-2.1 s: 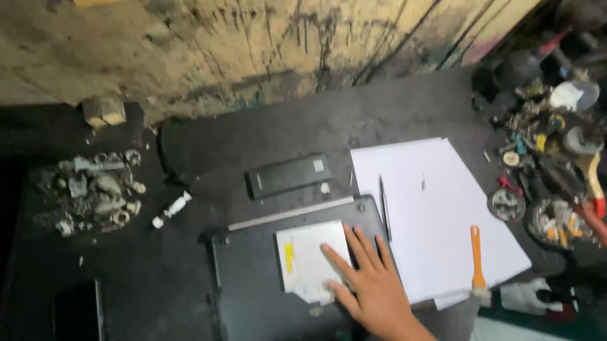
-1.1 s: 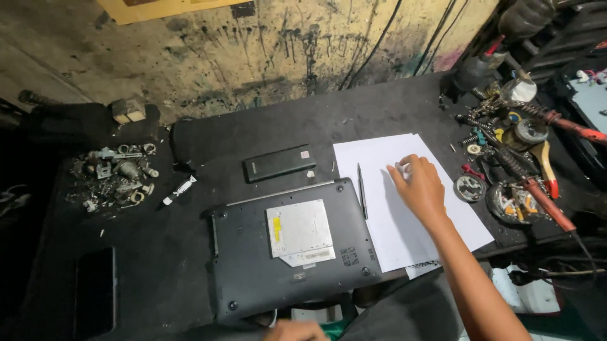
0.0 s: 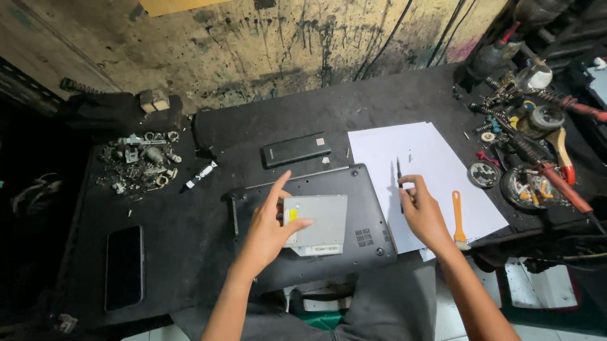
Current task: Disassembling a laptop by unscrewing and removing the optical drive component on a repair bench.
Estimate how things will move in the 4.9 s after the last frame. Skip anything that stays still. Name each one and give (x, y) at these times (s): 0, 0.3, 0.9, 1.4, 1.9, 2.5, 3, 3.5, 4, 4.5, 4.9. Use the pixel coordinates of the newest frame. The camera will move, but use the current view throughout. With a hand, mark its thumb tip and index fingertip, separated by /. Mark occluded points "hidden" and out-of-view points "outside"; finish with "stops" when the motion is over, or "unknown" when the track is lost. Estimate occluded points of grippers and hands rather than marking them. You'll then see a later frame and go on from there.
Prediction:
laptop optical drive: (316, 224) (322, 215) (320, 228) (314, 211) (320, 220) stops
silver drive cover plate: hidden (323, 213) (320, 228) (314, 210) (320, 219) stops
black precision screwdriver: (400, 185) (406, 189) (404, 205) (374, 199) (359, 182) (335, 163) (332, 166) (332, 166) (331, 166) (323, 174) (322, 176)
left hand: (312, 225)/(298, 183) (302, 231)/(314, 234) (327, 286)/(324, 241) (317, 242)/(298, 207) (323, 239)/(291, 204) (326, 233)/(297, 194) stops
right hand: (404, 194)/(401, 185) (405, 205)/(404, 184) (410, 203)/(401, 201) (364, 205)/(396, 175) (347, 184)/(378, 159) (325, 167)/(345, 141) (322, 173)/(339, 147) (322, 173)/(338, 147) (322, 172)/(340, 147) (317, 181)/(327, 159) (323, 182)/(325, 161)

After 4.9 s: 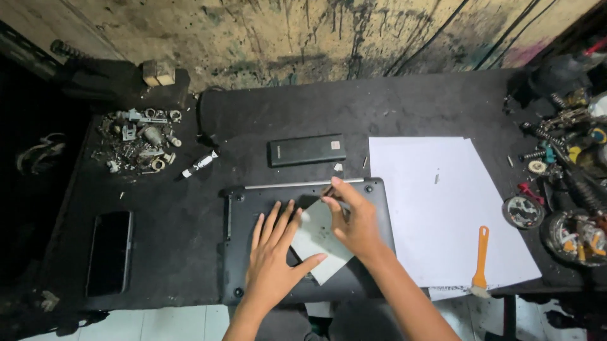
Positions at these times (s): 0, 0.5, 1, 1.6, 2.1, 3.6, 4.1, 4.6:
black precision screwdriver: (329, 191) (324, 193) (328, 192) (326, 194) (373, 184) (429, 256) (305, 215) (302, 209)
right hand: (329, 200)/(335, 180) (321, 198)/(332, 179) (326, 198)/(334, 181) (322, 200)/(335, 184) (364, 191)/(409, 161) (408, 262)/(462, 249) (299, 220)/(320, 188) (296, 218)/(314, 189)

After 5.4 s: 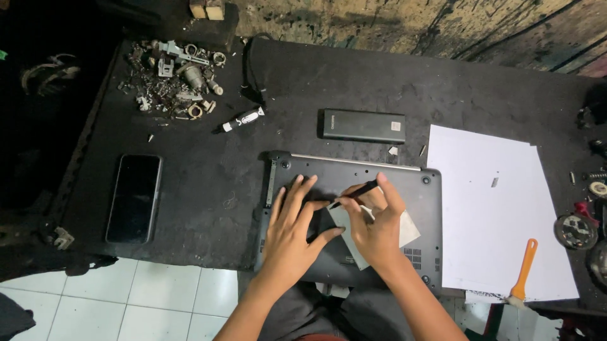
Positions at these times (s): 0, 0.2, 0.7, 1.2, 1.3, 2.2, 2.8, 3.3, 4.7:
black precision screwdriver: (357, 192) (352, 197) (344, 202) (350, 204) (348, 204) (350, 203) (349, 203) (358, 198) (352, 199)
right hand: (347, 198)/(379, 178) (342, 205)/(368, 188) (340, 212)/(356, 200) (342, 212)/(366, 198) (332, 214)/(363, 200) (345, 209)/(368, 195) (341, 211)/(362, 196) (351, 207)/(380, 187) (342, 209)/(371, 188)

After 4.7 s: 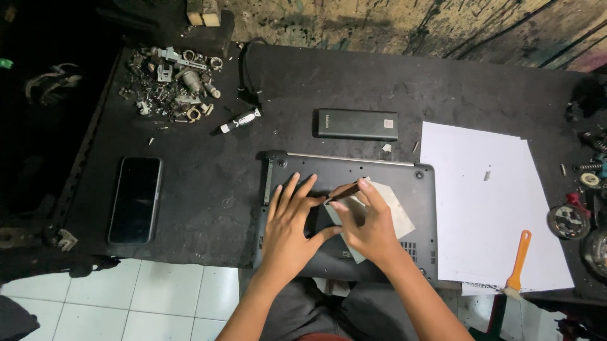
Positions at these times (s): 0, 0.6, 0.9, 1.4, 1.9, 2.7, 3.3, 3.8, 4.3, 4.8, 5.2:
black precision screwdriver: (345, 192) (349, 190) (340, 192) (354, 189) (350, 192) (337, 191) (371, 173) (374, 174) (483, 236) (478, 305) (466, 238)
left hand: (341, 228)/(325, 204) (342, 229)/(326, 202) (342, 229)/(325, 201) (343, 229)/(326, 202) (342, 229)/(325, 202) (341, 231)/(324, 205) (324, 212)/(325, 208) (330, 205)/(324, 206) (435, 185)/(434, 183) (483, 173)/(484, 177) (352, 237)/(339, 201)
right hand: (337, 203)/(362, 180) (340, 200)/(369, 173) (336, 206)/(351, 179) (349, 197)/(377, 174) (346, 201)/(370, 178) (330, 206)/(347, 175) (358, 182)/(411, 143) (365, 183)/(415, 144) (486, 239)/(523, 205) (482, 300)/(493, 274) (435, 246)/(435, 219)

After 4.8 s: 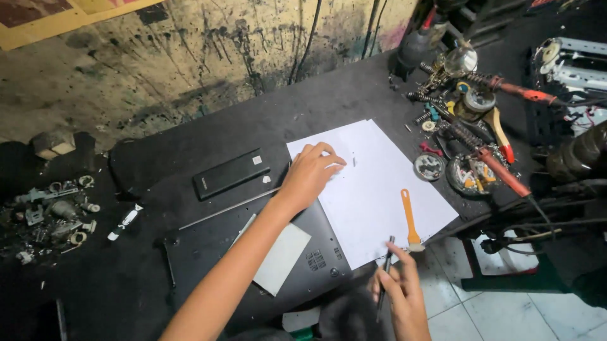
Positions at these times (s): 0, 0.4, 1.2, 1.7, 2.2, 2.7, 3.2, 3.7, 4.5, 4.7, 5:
laptop optical drive: (277, 254) (277, 254) (269, 278) (254, 301) (265, 308) (253, 314) (249, 281) (232, 262) (233, 264) (232, 264) (248, 263)
silver drive cover plate: (277, 254) (277, 254) (269, 278) (254, 302) (264, 308) (262, 294) (304, 161) (289, 115) (283, 127) stops
black precision screwdriver: (384, 277) (342, 228) (311, 252) (292, 269) (269, 249) (294, 233) hidden hidden (302, 208) (307, 230) (324, 220)
left hand: (336, 167)/(343, 168) (250, 278)/(233, 251) (248, 289)/(241, 263) (184, 315)/(240, 274) (213, 296)/(262, 266) (198, 294)/(252, 258) (189, 281)/(212, 274) (234, 281)/(213, 249) (234, 280)/(215, 248) (231, 278)/(212, 249) (232, 268)/(239, 254)
right hand: (383, 271)/(386, 243) (319, 248)/(317, 224) (293, 273)/(291, 273) (280, 294)/(282, 299) (250, 291)/(244, 259) (272, 275)/(275, 265) (337, 148)/(326, 152) (313, 109)/(313, 112) (296, 217)/(298, 179) (301, 243)/(312, 207) (319, 228)/(308, 227)

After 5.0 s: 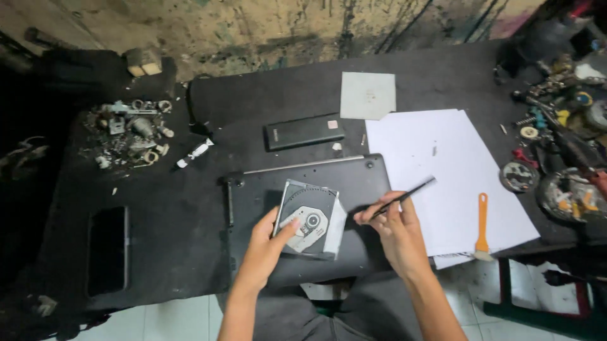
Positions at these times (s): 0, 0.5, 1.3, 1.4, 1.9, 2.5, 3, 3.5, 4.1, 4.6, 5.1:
laptop optical drive: (310, 220) (320, 216) (313, 218) (313, 218) (313, 218) (313, 218) (313, 218) (313, 218) (313, 218) (313, 219) (329, 198)
black precision screwdriver: (400, 198) (359, 202) (325, 236) (302, 236) (298, 213) (303, 217) (305, 220) (306, 222) (307, 218) (363, 188) (346, 146)
small metal screwdriver bit: (363, 139) (363, 139) (363, 139) (363, 139) (363, 139) (363, 136) (337, 188) (327, 201) hidden hidden hidden
small metal screwdriver bit: hidden hidden (360, 229) (366, 211) (388, 138) (384, 136) (379, 133) (379, 133) (379, 133) (379, 133) hidden
left hand: (298, 219)/(303, 209) (307, 212)/(305, 181) (323, 244)/(318, 243) (309, 239)/(302, 237) (297, 221)/(292, 226) (303, 227)/(300, 222) (305, 227)/(304, 221) (306, 229)/(306, 222) (303, 228)/(308, 220) (316, 242)/(294, 196) (321, 213)/(312, 177)
right hand: (394, 204)/(380, 201) (362, 220)/(355, 209) (371, 219)/(373, 230) (413, 203)/(411, 214) (385, 136)/(390, 142) (363, 140)/(365, 132) (348, 185)/(344, 189) (334, 198)/(331, 200) (325, 220)/(322, 204) (363, 200)/(361, 194) (337, 157)/(361, 118)

